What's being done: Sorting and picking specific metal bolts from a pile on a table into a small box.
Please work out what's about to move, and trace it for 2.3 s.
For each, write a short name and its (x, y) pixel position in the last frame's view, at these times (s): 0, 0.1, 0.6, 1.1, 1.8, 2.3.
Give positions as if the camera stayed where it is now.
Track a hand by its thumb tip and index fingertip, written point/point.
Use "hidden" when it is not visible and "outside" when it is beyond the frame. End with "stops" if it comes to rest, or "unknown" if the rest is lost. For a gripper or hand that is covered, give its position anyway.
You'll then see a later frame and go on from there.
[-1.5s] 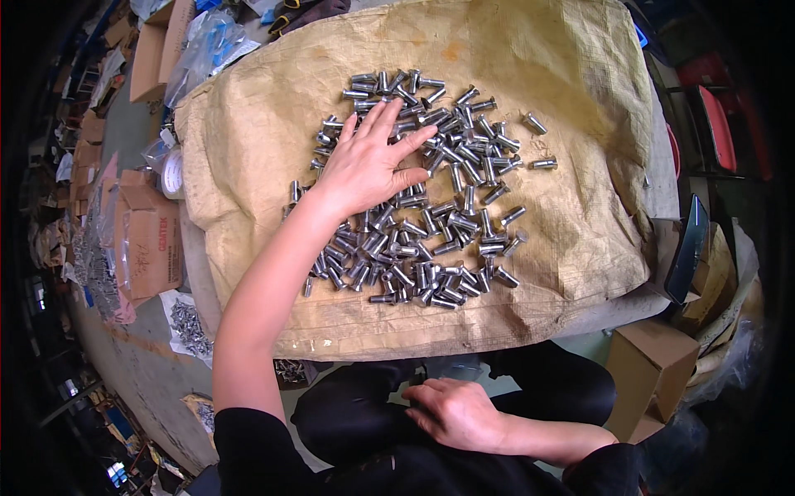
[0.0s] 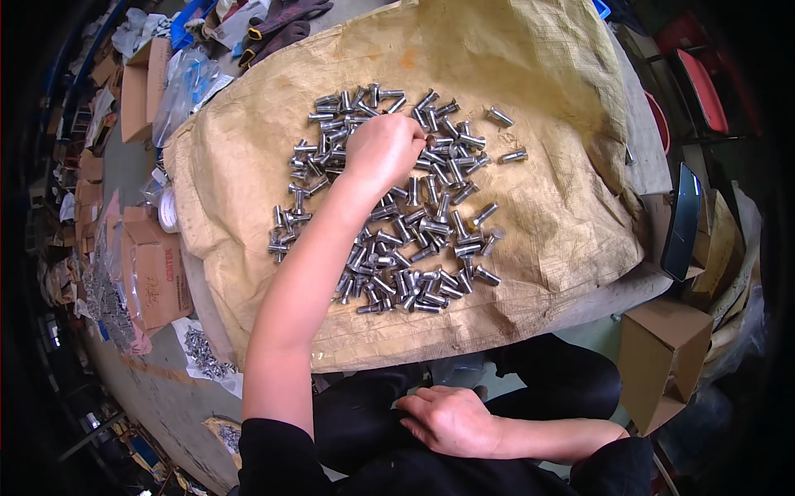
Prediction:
small bunch of silver bolts: (422, 139) (411, 136) (356, 126) hidden hidden hidden
left hand: (420, 144)/(418, 137) (411, 144)/(410, 143) (349, 110)/(370, 108) (450, 147)/(440, 135) (458, 159)/(455, 147) (488, 148)/(491, 139)

